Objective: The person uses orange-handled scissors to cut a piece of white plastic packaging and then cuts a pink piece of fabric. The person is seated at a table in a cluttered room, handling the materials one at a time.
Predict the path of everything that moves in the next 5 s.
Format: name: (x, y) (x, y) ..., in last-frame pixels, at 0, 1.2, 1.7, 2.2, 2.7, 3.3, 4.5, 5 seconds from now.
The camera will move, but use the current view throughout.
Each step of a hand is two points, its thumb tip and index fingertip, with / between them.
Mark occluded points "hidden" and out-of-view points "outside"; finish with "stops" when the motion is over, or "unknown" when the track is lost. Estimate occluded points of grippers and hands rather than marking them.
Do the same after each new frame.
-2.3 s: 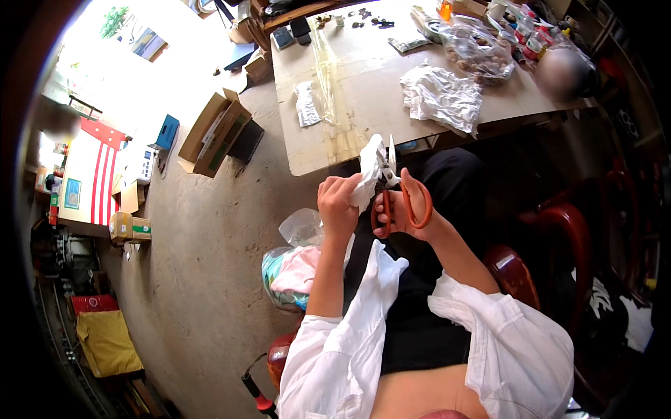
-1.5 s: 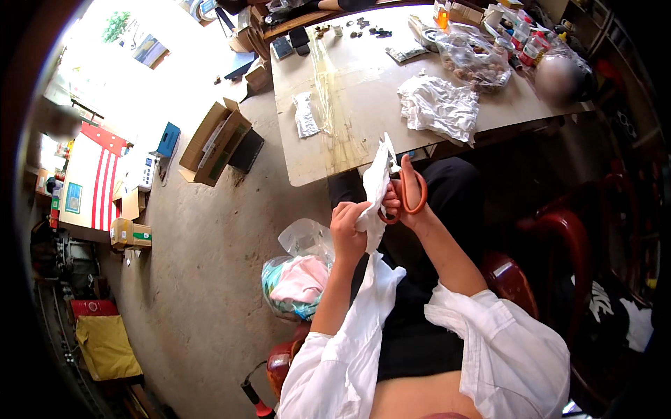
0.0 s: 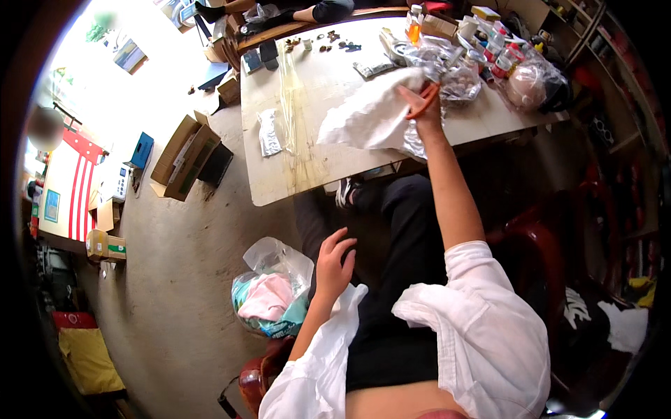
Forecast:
orange-handled scissors: (421, 101) (399, 108) (360, 143) (362, 149) (354, 153) hidden (361, 154) (361, 154)
white cloth piece: (369, 113) (399, 125) stops
pink garment: (266, 296) (266, 296) (270, 296) (235, 314) (191, 343) (321, 220) (527, 142) (447, 167)
cream striped cloth: hidden hidden hidden (211, 280) (178, 293) hidden hidden (310, 254)
left hand: (352, 253)/(354, 241) (317, 291)/(316, 284) (290, 298)/(280, 292) (189, 319)/(199, 308) (147, 369)/(157, 360) (213, 265)/(220, 238) (403, 177)/(407, 171) (309, 137)/(318, 139)
right hand: (399, 92)/(400, 87) (402, 116)/(412, 116) (374, 149)/(377, 142) (371, 156)/(374, 141) (362, 149)/(367, 133) (372, 164)/(371, 131) unknown

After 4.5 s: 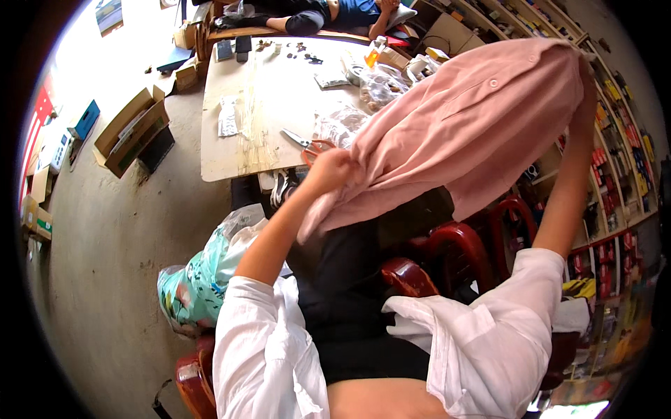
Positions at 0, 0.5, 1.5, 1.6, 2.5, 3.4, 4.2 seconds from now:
white cloth piece: (339, 123) (339, 123) (339, 123) (339, 123) (339, 123) (339, 123) (366, 123)
pink garment: (461, 131) (396, 151) (380, 228) (378, 229) (375, 229) (278, 106) (273, 128)
left hand: (350, 166)/(353, 163) (277, 117)/(282, 123) (363, 287)/(378, 267) (362, 284)/(376, 267) (330, 238)/(338, 229) (239, 147)/(244, 141) (257, 197)/(254, 187)
right hand: (583, 62)/(570, 53) (544, 91)/(534, 82) (490, 207)/(481, 199) (489, 211)/(481, 204) (439, 231)/(439, 223) (354, 74)/(353, 78) (357, 143)/(371, 132)

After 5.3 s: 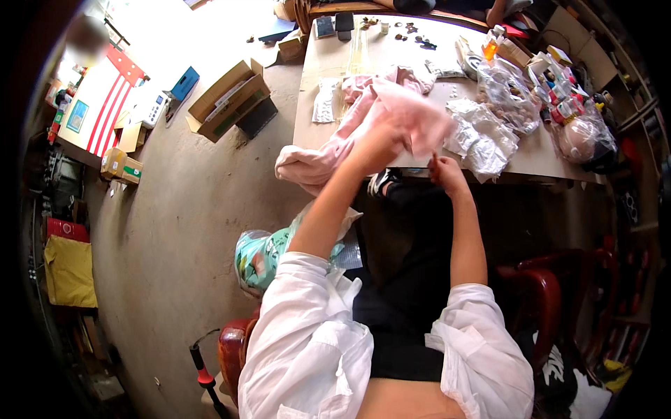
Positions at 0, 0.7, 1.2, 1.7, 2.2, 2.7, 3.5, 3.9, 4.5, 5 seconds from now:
orange-handled scissors: (434, 161) (427, 149) (451, 152) (383, 220) (388, 203) (394, 204) (395, 205) (394, 200) (392, 204) (399, 197)
pink garment: (362, 120) (369, 134) (372, 131) (375, 135) stops
left hand: (402, 143)/(411, 142) (375, 167)/(377, 169) (366, 164)/(373, 170) (375, 167)/(374, 176) (384, 180)/(382, 185) (386, 180)/(384, 182) (389, 181)/(389, 186) (386, 181)/(387, 183) (386, 183)/(390, 187) (382, 182)/(400, 184)
right hand: (429, 157)/(429, 166) (408, 162)/(426, 165) (438, 149)/(445, 157) (373, 217)/(366, 228) (381, 200)/(370, 210) (387, 202)/(377, 218) (387, 203)/(379, 222) (380, 201)/(382, 215) (381, 203)/(374, 223) (393, 198)/(379, 209)

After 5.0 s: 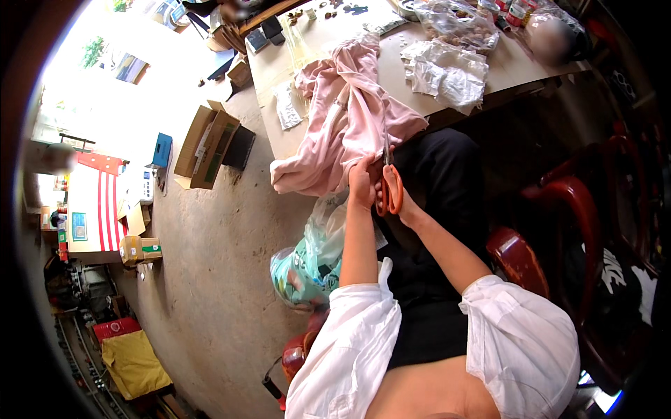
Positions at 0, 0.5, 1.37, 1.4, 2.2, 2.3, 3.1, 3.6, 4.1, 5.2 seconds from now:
orange-handled scissors: (388, 164) (390, 154) (392, 145) (391, 146) (383, 159) (385, 158) (384, 142) (386, 144) (392, 141) (398, 133)
left hand: (371, 156)/(389, 151) (374, 159)/(377, 169) (367, 162)/(376, 168) (367, 162)/(376, 168) (371, 120)/(376, 133) (371, 124)/(377, 134) (374, 127)/(378, 141) (375, 135)/(378, 151) (377, 139)/(376, 158) (375, 154)/(376, 150)
right hand: (387, 167)/(379, 183) (387, 156)/(377, 172) (389, 143)/(382, 168) (388, 143)/(382, 167) (378, 161)/(378, 184) (379, 161)/(378, 184) (381, 140)/(370, 161) (385, 143)/(377, 166) (391, 136)/(380, 155) (396, 130)/(389, 150)

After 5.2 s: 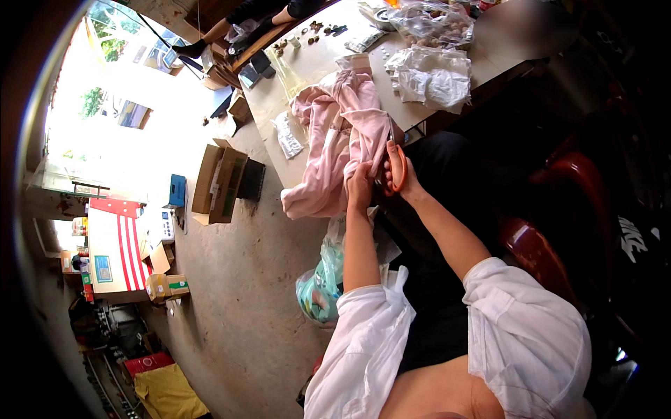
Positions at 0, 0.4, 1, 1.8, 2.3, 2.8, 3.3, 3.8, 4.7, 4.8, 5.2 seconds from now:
orange-handled scissors: (392, 146) (387, 144) (389, 145) (400, 126) (431, 136) (419, 158) (389, 201) (368, 211) (394, 182) stops
pink garment: (340, 133) (336, 134) (336, 136) (340, 139) (340, 146) (341, 145) (338, 146) (333, 144) stops
left hand: (374, 170)/(375, 166) (362, 167)/(370, 162) (354, 168)/(362, 161) (368, 175)/(370, 165) (378, 180)/(380, 177) (305, 170)/(298, 170) (341, 183)/(335, 184) (333, 174)/(321, 165) (379, 180)/(377, 177) (376, 179)/(374, 175) (373, 177)/(371, 171)
right hand: (390, 143)/(387, 164) (386, 139)/(381, 155) (392, 141)/(383, 170) (400, 120)/(396, 141) (439, 132)/(426, 155) (424, 158)/(415, 175) (389, 208)/(392, 215) (381, 207)/(373, 237) (399, 172)/(394, 205) (396, 176)/(395, 205) (398, 182)/(393, 207)

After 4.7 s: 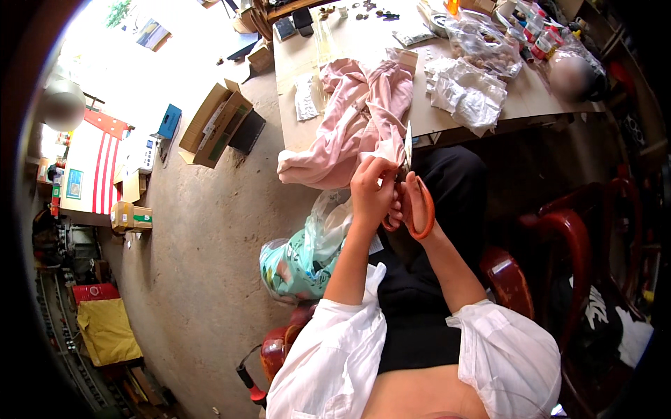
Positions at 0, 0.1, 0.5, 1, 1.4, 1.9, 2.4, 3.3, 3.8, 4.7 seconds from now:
orange-handled scissors: (407, 177) (405, 176) (403, 180) (415, 174) (419, 170) (446, 164) (427, 174) (390, 188) (389, 181) (395, 177)
left hand: (391, 170)/(391, 167) (389, 169)/(389, 164) (387, 166)/(388, 159) (398, 177)/(392, 177) (396, 184)/(392, 183) (369, 130)/(373, 127) (321, 149)/(328, 145) (368, 148)/(371, 148) (373, 151)/(373, 154) (384, 157)/(383, 163)
right hand: (416, 170)/(398, 199) (412, 172)/(399, 200) (412, 179)/(397, 201) (428, 168)/(407, 198) (442, 161)/(404, 185) (465, 154)/(436, 177) (438, 167)/(414, 188) (400, 183)/(380, 210) (399, 175)/(377, 202) (407, 171)/(384, 195)

